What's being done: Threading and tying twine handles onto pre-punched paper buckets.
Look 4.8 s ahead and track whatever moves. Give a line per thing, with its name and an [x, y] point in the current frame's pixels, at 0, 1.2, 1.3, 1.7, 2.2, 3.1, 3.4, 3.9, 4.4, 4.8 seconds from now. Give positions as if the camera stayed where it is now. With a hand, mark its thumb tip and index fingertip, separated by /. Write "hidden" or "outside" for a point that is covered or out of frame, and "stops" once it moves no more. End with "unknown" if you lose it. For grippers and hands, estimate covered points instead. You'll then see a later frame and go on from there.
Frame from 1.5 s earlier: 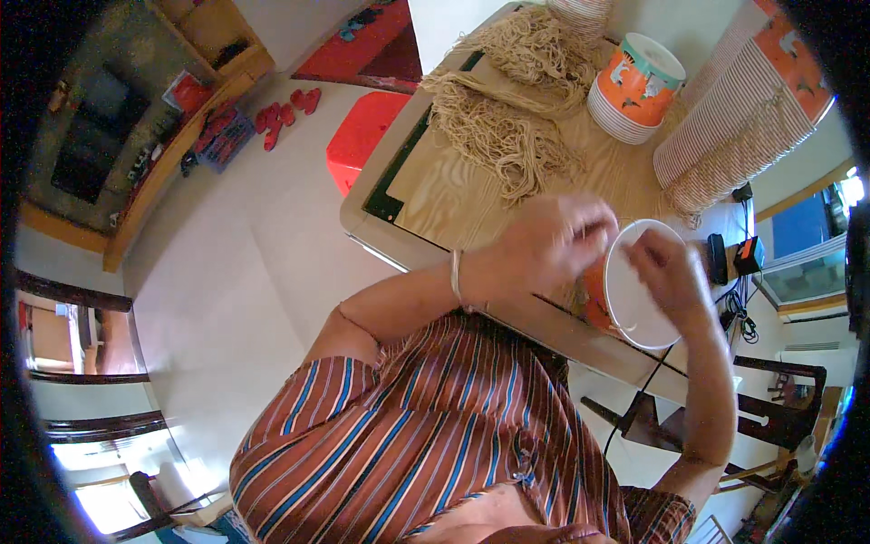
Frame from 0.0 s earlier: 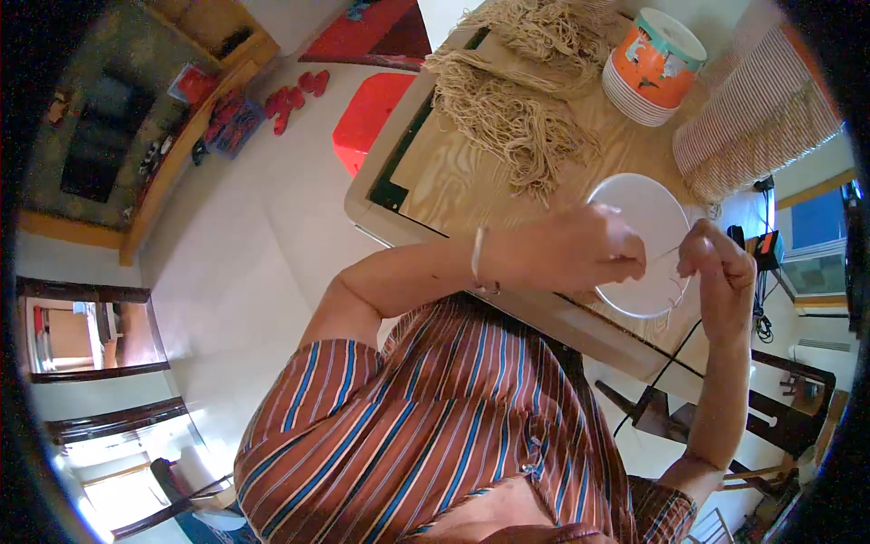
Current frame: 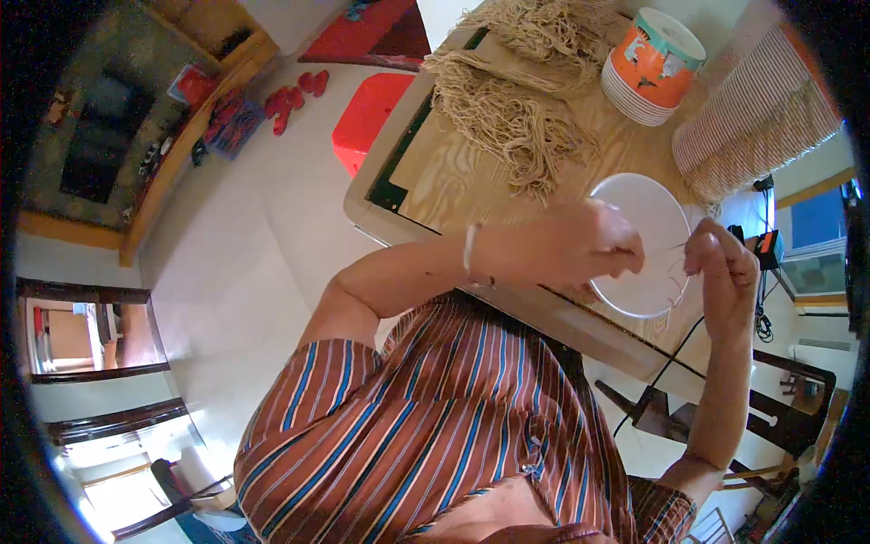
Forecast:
short piece of tan twine: [673, 248] [633, 220] [633, 220] [648, 220] [646, 225] [646, 205] [633, 199] [611, 239] [609, 226] [607, 224]
left hand: [629, 279]/[625, 267] [615, 225]/[621, 212] [616, 222]/[620, 211] [625, 162]/[611, 180] [645, 218]/[623, 230] [629, 199]/[620, 194] [623, 197]/[616, 191] [608, 190]/[606, 186] [581, 199]/[591, 192] [583, 202]/[595, 195]
right hand: [703, 234]/[693, 258] [630, 228]/[634, 234] [633, 232]/[637, 242] [649, 238]/[651, 248] [648, 237]/[652, 240] [653, 213]/[655, 211] [642, 214]/[643, 204] [626, 209]/[619, 218] [616, 215]/[611, 223] [613, 215]/[607, 220]

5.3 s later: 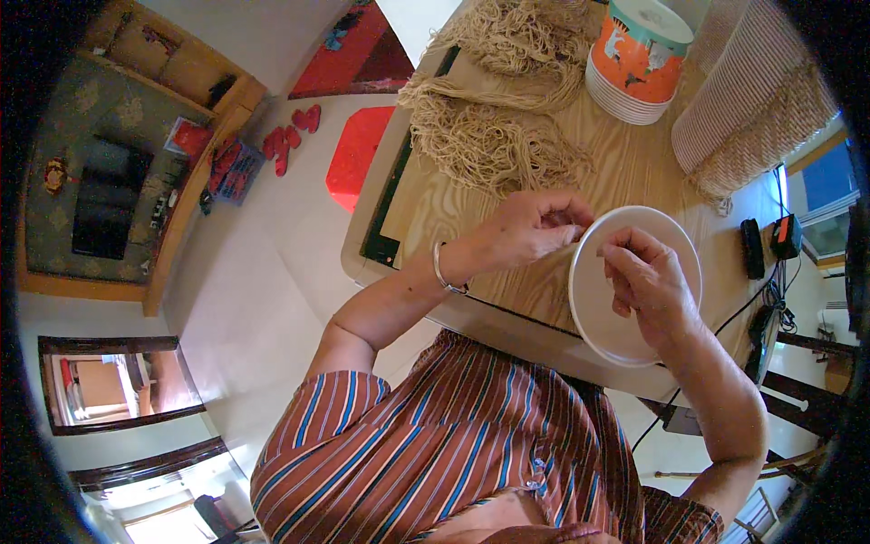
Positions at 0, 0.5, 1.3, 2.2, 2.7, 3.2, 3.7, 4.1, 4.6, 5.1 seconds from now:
orange paper bucket with white interior: [635, 286] [634, 286] [635, 287] [637, 287] [643, 288] [645, 289] stops
short piece of tan twine: [601, 256] [596, 254] [606, 256] [606, 257] [612, 250] [610, 253] [615, 261] [615, 257] [616, 266] [613, 264]
left hand: [577, 236]/[590, 225] [575, 232]/[587, 227] [606, 249]/[592, 248] [603, 249]/[591, 244] [597, 251]/[592, 243] [601, 253]/[597, 245] [608, 262]/[601, 250] [602, 253]/[598, 247] [588, 239]/[593, 230] [588, 241]/[599, 231]
right hand: [609, 248]/[603, 253] [604, 247]/[599, 254] [613, 262]/[606, 268] [616, 262]/[612, 268] [619, 257]/[622, 257] [621, 258]/[617, 257] [625, 269]/[628, 265] [622, 262]/[617, 267] [621, 257]/[623, 262] [619, 255]/[615, 260]

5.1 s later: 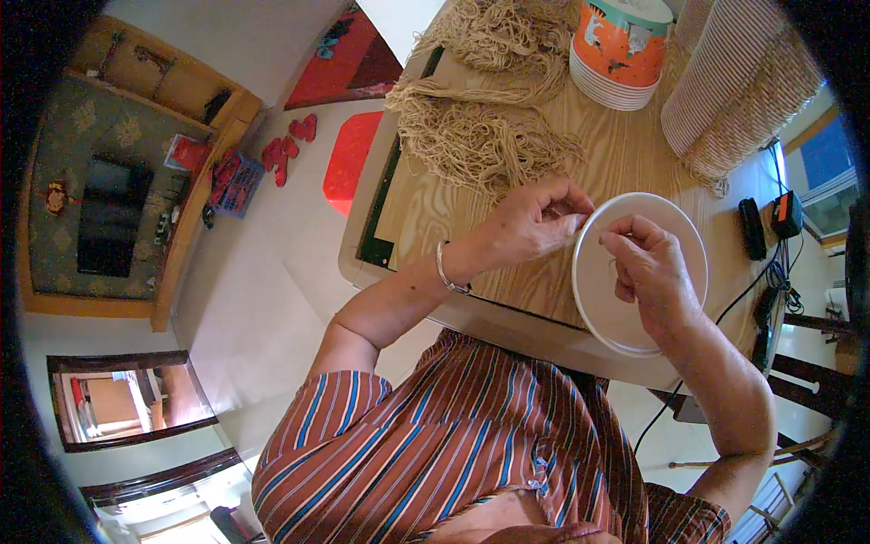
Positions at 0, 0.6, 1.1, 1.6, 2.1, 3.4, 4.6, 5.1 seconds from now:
short piece of tan twine: [602, 245] [603, 243] [599, 235] [591, 225] [596, 228] [600, 227] [590, 243] [591, 241]
left hand: [576, 224]/[587, 214] [576, 227]/[589, 216] [579, 226]/[584, 216] [576, 219]/[579, 213] [558, 177]/[563, 176] [582, 222]/[590, 208] [585, 250]/[584, 242] [591, 253]/[569, 243]

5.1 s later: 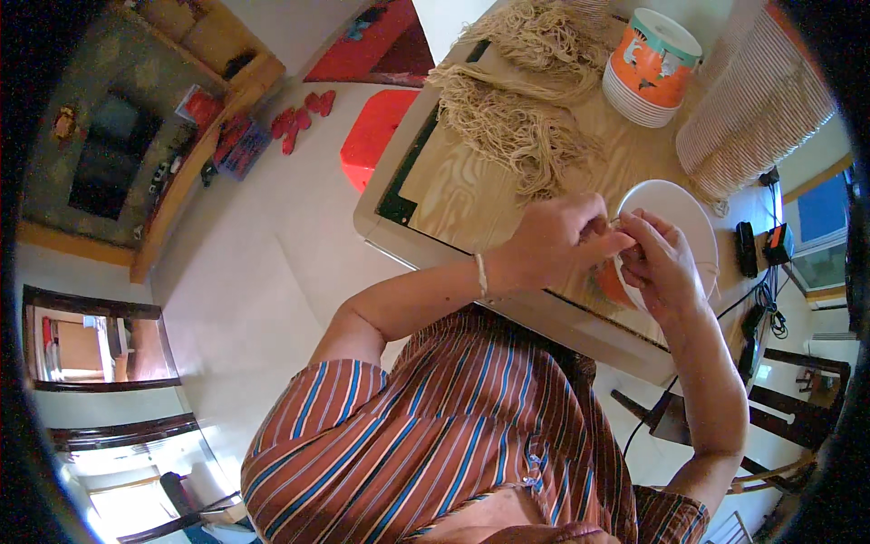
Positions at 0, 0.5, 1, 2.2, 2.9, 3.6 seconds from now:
left hand: [619, 236]/[596, 227] [612, 231]/[604, 227] [607, 248]/[600, 242] [604, 233]/[606, 223] [600, 231]/[601, 224] [604, 238]/[601, 227]
right hand: [628, 212]/[624, 232] [626, 219]/[621, 235] [630, 220]/[627, 225] [621, 232]/[621, 231] [616, 230]/[617, 230] [623, 225]/[616, 233]

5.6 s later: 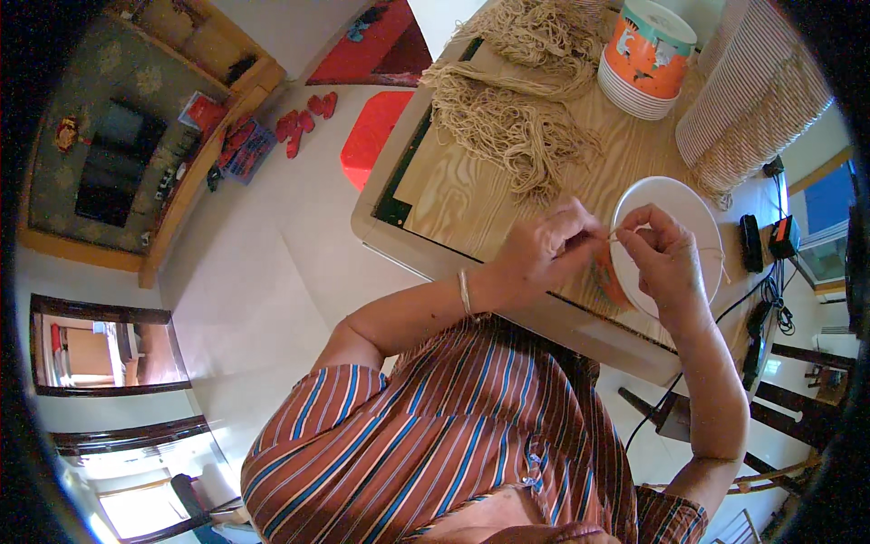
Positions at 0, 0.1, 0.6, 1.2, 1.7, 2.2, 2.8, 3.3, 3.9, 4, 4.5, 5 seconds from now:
left hand: [593, 247]/[596, 235] [592, 242]/[596, 230] [583, 224]/[582, 223] [604, 232]/[595, 244] [596, 233]/[593, 229] [601, 232]/[604, 222] [607, 231]/[609, 222] stops

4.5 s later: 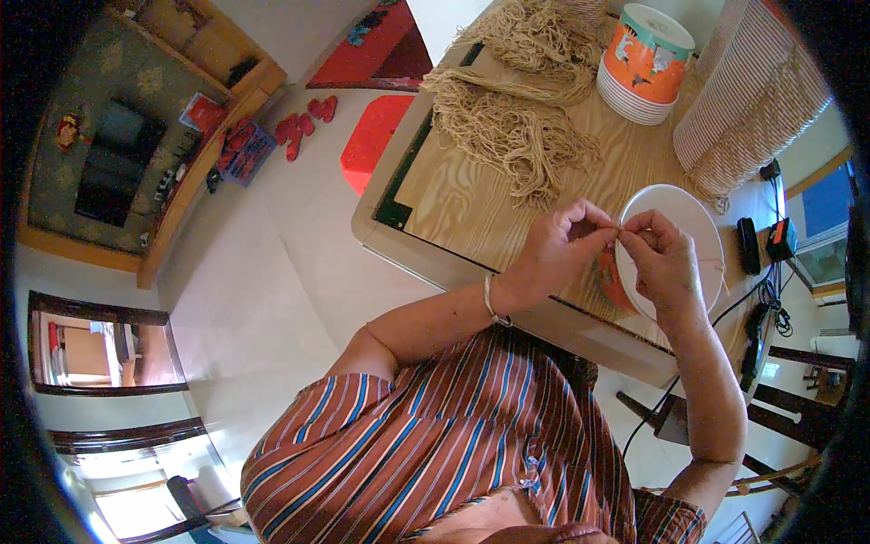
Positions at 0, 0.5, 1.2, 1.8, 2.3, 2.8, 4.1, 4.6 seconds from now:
orange paper bucket with white interior: [663, 256] [663, 257] [666, 257] [666, 258] [667, 262] [669, 265] [667, 273] [667, 272]
short piece of tan twine: [620, 231] [620, 231] [621, 231] [623, 233] [622, 239] [628, 245] [621, 252] [619, 243]
left hand: [610, 234]/[611, 229] [610, 231]/[610, 228] [614, 231]/[616, 228] [615, 238]/[616, 233] [614, 239]/[614, 231] [617, 254]/[624, 239] [610, 255]/[619, 243] [609, 240]/[611, 240]
right hand: [623, 234]/[625, 239] [624, 236]/[626, 235] [626, 234]/[629, 241] [629, 235]/[627, 244] [634, 239]/[634, 249] [636, 241]/[632, 253] [633, 252]/[627, 258] [630, 247]/[628, 259]

